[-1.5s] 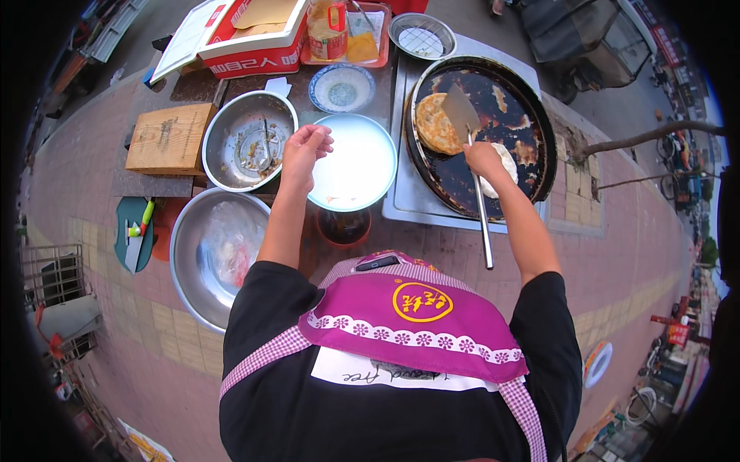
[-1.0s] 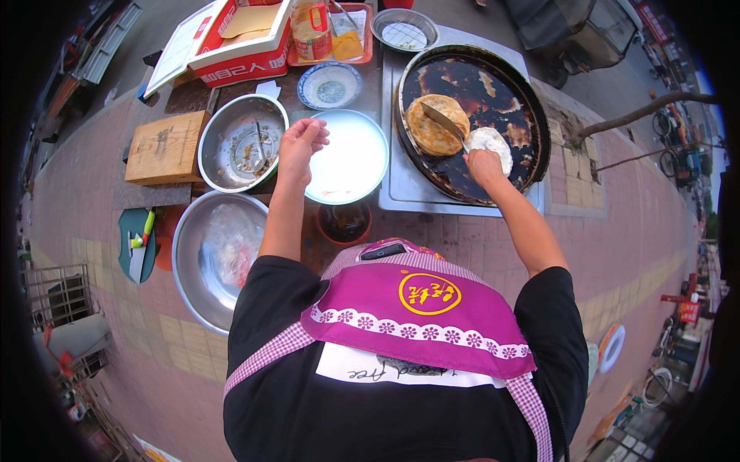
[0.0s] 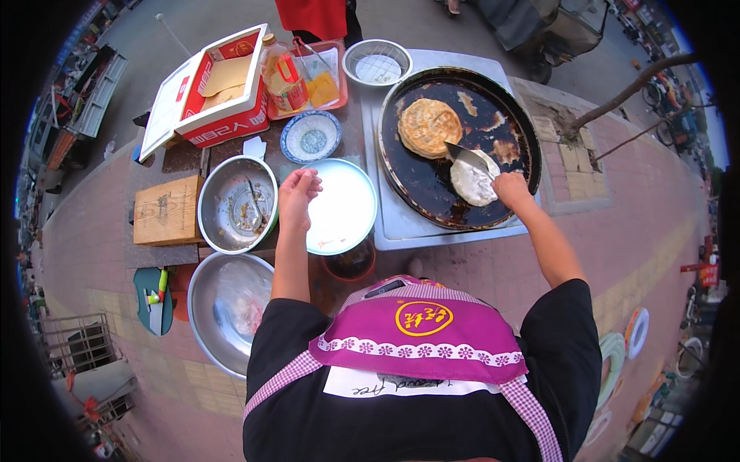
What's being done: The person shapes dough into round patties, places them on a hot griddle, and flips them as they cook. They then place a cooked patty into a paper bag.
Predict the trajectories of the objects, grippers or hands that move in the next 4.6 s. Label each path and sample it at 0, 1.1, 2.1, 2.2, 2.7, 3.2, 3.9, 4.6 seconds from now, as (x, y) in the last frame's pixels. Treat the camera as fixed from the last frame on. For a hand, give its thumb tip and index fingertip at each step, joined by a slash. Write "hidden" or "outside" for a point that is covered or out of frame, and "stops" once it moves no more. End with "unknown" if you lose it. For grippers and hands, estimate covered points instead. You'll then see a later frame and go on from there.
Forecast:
long-handled metal spatula: (474, 163) (469, 149) (496, 189) (500, 179) (498, 139) (498, 159) (502, 184) (490, 178)
stack of golden-brown patties: (429, 127) (447, 95) stops
round dough patty: (474, 179) (474, 179) (485, 155) (488, 143) stops
right hand: (489, 187)/(499, 190) (471, 160)/(476, 174) (495, 188)/(499, 202) (500, 184)/(505, 199) (502, 152)/(507, 166) (503, 170)/(507, 185) (505, 200)/(506, 216) (496, 187)/(502, 205)

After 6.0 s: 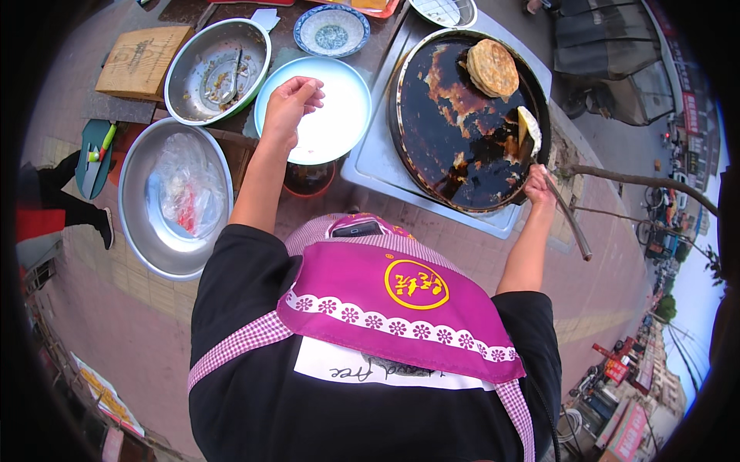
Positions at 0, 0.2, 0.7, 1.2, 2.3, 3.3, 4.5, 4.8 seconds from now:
long-handled metal spatula: (534, 159) (508, 160) (523, 115) (466, 20) outside (442, 2) stops
yellow paper bag: (370, 3) (370, 3) (370, 3) (370, 3) (370, 3) (370, 3) outside (321, 37)
left hand: (313, 82)/(320, 85) (312, 83)/(317, 86) (298, 82)/(302, 85) (274, 98)/(281, 101) (286, 106)/(296, 106) (243, 132)/(251, 132) (255, 104)/(281, 106) (278, 94)/(288, 94)
right hand: (540, 165)/(543, 171) (518, 169)/(521, 183) (517, 141)/(517, 156) (490, 42)/(502, 46) (449, 6)/(448, 7) (366, 59)/(369, 58) outside (346, 64)/(348, 55)

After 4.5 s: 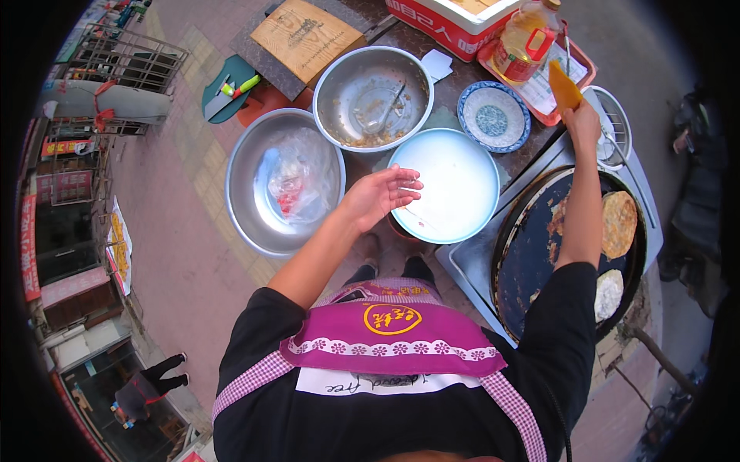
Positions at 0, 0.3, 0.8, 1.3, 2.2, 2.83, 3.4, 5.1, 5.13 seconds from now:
yellow paper bag: (564, 88) (482, 133) (484, 246) (481, 219) (478, 230) (514, 179) (519, 151) (351, 329) (359, 337)
white basin with blue rim: (444, 185) (444, 185) (444, 185) (449, 177) (453, 195) (499, 135) (503, 109) (498, 126) (498, 126)
left hand: (393, 163)/(416, 176) (417, 173)/(427, 173) (297, 227)/(306, 226) (265, 242)/(273, 238) (288, 228)/(294, 227) (296, 214)/(304, 213) (296, 207)/(305, 207) (308, 335)/(304, 332) (320, 344)/(315, 342)
right hand: (566, 107)/(570, 102) (490, 171)/(497, 164) (481, 264)/(489, 263) (487, 210)/(490, 216) (488, 230)/(481, 234) (525, 180)/(516, 185) (522, 155)/(517, 162) (420, 333)/(421, 322) (411, 344)/(414, 333)

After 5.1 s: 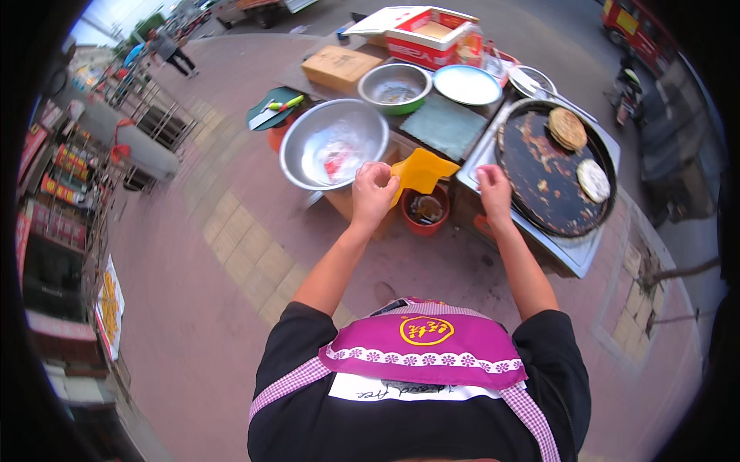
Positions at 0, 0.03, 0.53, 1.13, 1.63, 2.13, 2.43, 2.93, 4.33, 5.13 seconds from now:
yellow paper bag: (421, 172) (429, 174) (489, 225) (493, 222) (454, 207) (447, 221) (458, 237) (490, 226) (378, 233) (418, 260)
gray-green cloth: (443, 126) (443, 126) (443, 126) (443, 126) (443, 126) (443, 126) (443, 126) (443, 126) (432, 151) (475, 254)
left hand: (388, 176)/(384, 175) (400, 181)/(395, 180) (474, 221)/(472, 215) (489, 228)/(488, 223) (449, 212)/(449, 208) (440, 208)/(443, 206) (450, 223)/(452, 222) (460, 233)/(460, 227) (365, 226)/(363, 223) (412, 248)/(414, 244)
right hand: (471, 170)/(469, 170) (469, 177)/(467, 178) (491, 221)/(492, 214) (493, 221)/(490, 216) (460, 202)/(458, 201) (456, 209)/(457, 207) (461, 224)/(460, 221) (472, 242)/(474, 236) (440, 176)/(439, 177) (479, 262)/(481, 262)

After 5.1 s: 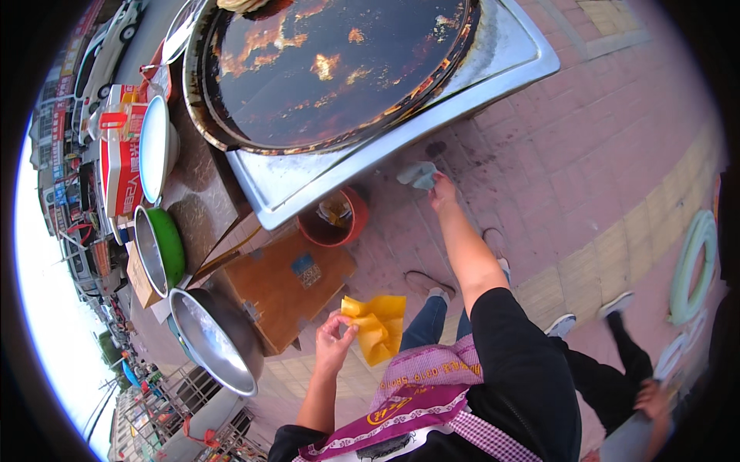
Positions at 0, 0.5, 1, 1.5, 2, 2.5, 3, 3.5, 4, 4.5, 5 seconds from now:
long-handled metal spatula: (185, 27) (185, 27) (185, 27) (185, 27) (185, 27) (208, 27) outside (454, 40) outside outside outside
yellow paper bag: (376, 326) (369, 322) (353, 334) (276, 355) (256, 300) (240, 281) (220, 254) (199, 244) (198, 269) (199, 244) (206, 249)
gray-green cloth: (419, 176) (368, 190) (295, 214) (205, 248) (183, 210) stops
left hand: (356, 329)/(352, 324) (351, 326)/(347, 322) (336, 341)/(331, 340) (267, 363)/(264, 359) (248, 314)/(246, 316) (230, 298)/(230, 301) (209, 270)/(211, 272) (184, 255)/(184, 251) (185, 281)/(183, 281) (180, 263)/(179, 257) (186, 268)/(183, 264)
right hand: (433, 176)/(434, 171) (426, 149)/(425, 146) (423, 212)/(427, 208) (193, 226)/(199, 215) (209, 37)/(214, 31) (224, 2)/(230, 2) outside (525, 86)/(525, 84) outside/(405, 4) outside/(432, 14) outside/(405, 11)

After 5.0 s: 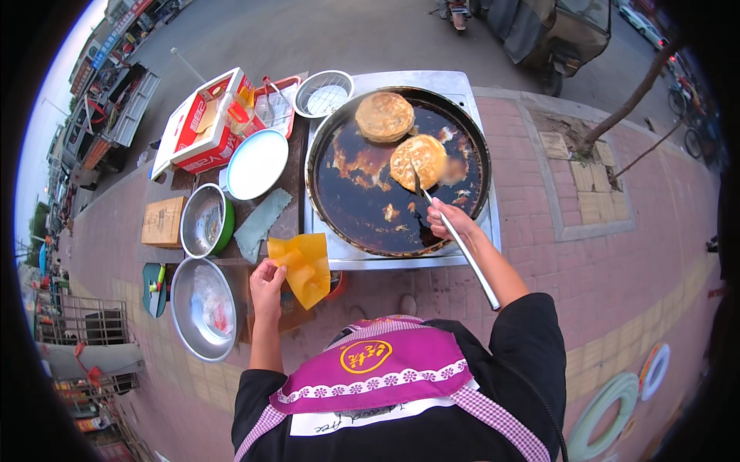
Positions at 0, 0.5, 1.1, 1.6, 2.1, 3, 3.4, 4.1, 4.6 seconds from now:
long-handled metal spatula: (419, 185) (465, 159) (396, 155) (372, 190) (442, 224) (354, 213) (384, 224) (406, 219) (447, 185)
round dough patty: (419, 162) (419, 167) (375, 196) (367, 208) (372, 210) (344, 213) (365, 212) (389, 196) (426, 155)
yellow paper bag: (302, 266) (281, 281) (246, 295) (236, 282) (234, 270) (228, 277) (234, 265) (231, 262) (243, 245)
left hand: (283, 266)/(282, 263) (264, 284)/(263, 281) (230, 300)/(227, 297) (221, 285)/(220, 283) (220, 274)/(219, 272) (214, 283)/(214, 282) (219, 270)/(219, 269) (217, 265)/(217, 265) (228, 249)/(227, 249)
right hand: (433, 197)/(439, 216) (477, 181)/(480, 185) (421, 180)/(424, 182) (408, 210)/(410, 211) (467, 248)/(476, 253) (384, 237)/(388, 238) (424, 242)/(425, 243) (440, 247)/(442, 250) (475, 219)/(479, 222)

